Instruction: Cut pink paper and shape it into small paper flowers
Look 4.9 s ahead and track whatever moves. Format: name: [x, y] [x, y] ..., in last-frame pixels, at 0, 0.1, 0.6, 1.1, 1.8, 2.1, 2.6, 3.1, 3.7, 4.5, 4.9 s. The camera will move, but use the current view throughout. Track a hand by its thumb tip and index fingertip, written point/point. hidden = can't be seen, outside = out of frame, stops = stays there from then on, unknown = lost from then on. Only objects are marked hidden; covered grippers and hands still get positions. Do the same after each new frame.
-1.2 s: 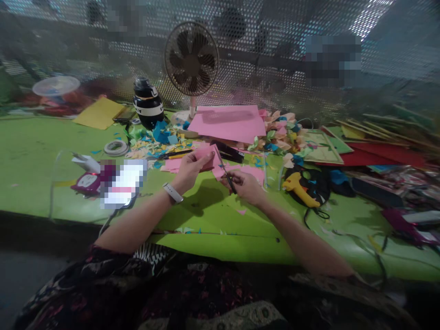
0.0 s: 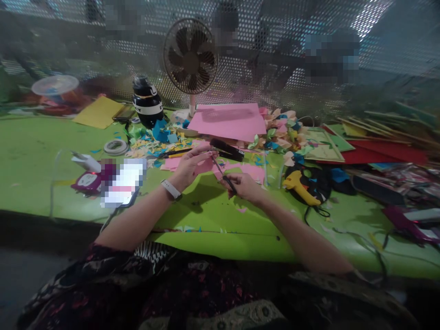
black-handled scissors: [226, 179] [225, 178] [217, 194] [215, 198] stops
pink paper rectangle: [206, 164] [205, 165] [195, 160] [202, 164] [199, 175] [196, 177] stops
pink paper petal cutout: [218, 171] [218, 172] [218, 171] [218, 171] [218, 171] [218, 171] [215, 170] [211, 170] [215, 161] [218, 159] [215, 153]
left hand: [212, 153]/[211, 147] [212, 153]/[210, 148] [202, 145]/[200, 144] [213, 155]/[211, 153] [211, 169]/[208, 167] [207, 167]/[204, 166] [205, 161]/[206, 162] [202, 171]/[211, 165] [213, 163]/[215, 159] [219, 161]/[215, 163] [213, 155]/[211, 153]
right hand: [215, 184]/[217, 186] [215, 185]/[216, 186] [217, 205]/[216, 192] [219, 191]/[217, 186] [225, 187]/[233, 191] [226, 176]/[230, 179] [214, 177]/[219, 168] [214, 177]/[215, 164] [217, 168]/[217, 156] [221, 162]/[221, 153] [225, 165]/[223, 160]

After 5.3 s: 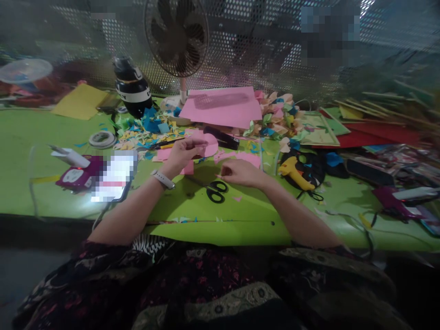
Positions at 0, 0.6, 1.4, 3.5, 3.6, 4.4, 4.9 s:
pink paper petal cutout: [209, 145] [211, 147] [210, 147] [197, 134] stops
small folded pink paper piece: hidden hidden hidden hidden hidden [243, 157] [229, 147]
left hand: [206, 149]/[206, 143] [208, 151]/[208, 142] [208, 151]/[206, 140] [202, 145]/[200, 147] [200, 143]/[199, 148] [201, 146]/[199, 142] [219, 146]/[215, 149]
right hand: [221, 178]/[223, 177] [257, 150]/[257, 151] [249, 158]/[249, 159] [222, 141]/[220, 136] [222, 142]/[219, 137] [240, 161]/[246, 157] [235, 148]/[235, 140]

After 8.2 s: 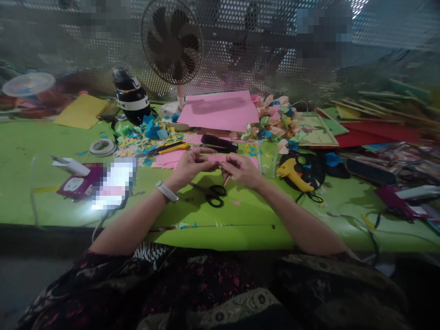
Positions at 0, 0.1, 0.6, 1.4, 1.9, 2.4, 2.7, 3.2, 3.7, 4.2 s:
left hand: [219, 163]/[214, 153] [218, 163]/[213, 153] [217, 166]/[214, 155] [216, 157]/[211, 164] [218, 164]/[213, 167] [219, 165]/[220, 164] [219, 168]/[221, 166] [221, 167]/[222, 166] [221, 167]/[222, 167] [222, 171]/[220, 175]
right hand: [218, 163]/[224, 168] [219, 163]/[224, 167] [217, 164]/[223, 169] [224, 165]/[221, 159] [220, 169]/[215, 169] [219, 161]/[221, 163] [219, 162]/[222, 163] [218, 162]/[222, 163] [218, 162]/[223, 164] [218, 165]/[225, 170]

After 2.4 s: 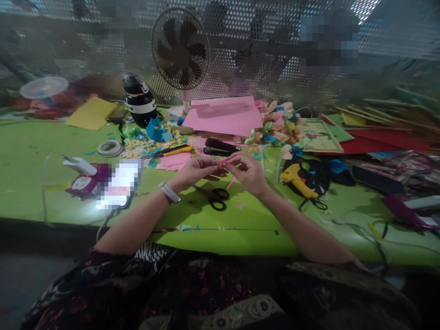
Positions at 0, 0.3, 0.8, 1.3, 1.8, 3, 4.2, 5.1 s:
black-handled scissors: [212, 195] [212, 195] [212, 195] [212, 195] [212, 195] [212, 195] [233, 158] [228, 167]
small folded pink paper piece: [222, 165] [223, 166] [223, 164] [224, 164] [222, 167] [222, 163] [207, 147] [212, 152]
left hand: [223, 169]/[224, 168] [223, 171]/[225, 169] [225, 170]/[226, 169] [225, 170]/[225, 170] [226, 174]/[223, 178] [224, 161]/[217, 165] [210, 148]/[206, 150] [216, 153]/[214, 156]
right hand: [223, 165]/[225, 166] [223, 165]/[226, 166] [222, 165]/[226, 167] [222, 165]/[227, 167] [222, 168]/[228, 173] [222, 166]/[228, 175] [236, 172]/[243, 165] [221, 178]/[228, 172]

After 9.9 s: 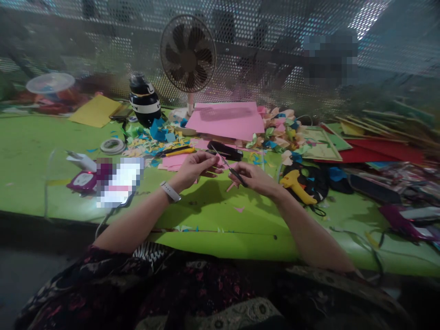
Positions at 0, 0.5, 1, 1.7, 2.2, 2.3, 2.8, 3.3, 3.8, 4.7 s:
black-handled scissors: [232, 171] [232, 170] [232, 168] [221, 201] stops
small folded pink paper piece: [219, 160] [218, 159] [216, 158] [206, 144] [211, 152] [210, 153] [226, 171] [219, 160] [208, 155] hidden
small flat pink paper piece: hidden hidden hidden [254, 175] [254, 175] [254, 175] [254, 175] [254, 175] [253, 174] [228, 163]
left hand: [221, 158]/[216, 161] [219, 157]/[215, 160] [218, 155]/[213, 158] [200, 141]/[203, 143] [209, 153]/[210, 150] [207, 152]/[208, 150] [229, 172]/[227, 165] [222, 160]/[219, 160] [211, 152]/[207, 151] [206, 149]/[204, 139]
right hand: [224, 178]/[233, 178] [225, 177]/[234, 178] [225, 176]/[234, 176] [228, 208]/[228, 199] [237, 173]/[238, 175] [243, 165]/[244, 168] [225, 175]/[225, 174] [251, 150]/[252, 157] [252, 171]/[252, 170] [228, 164]/[230, 167]

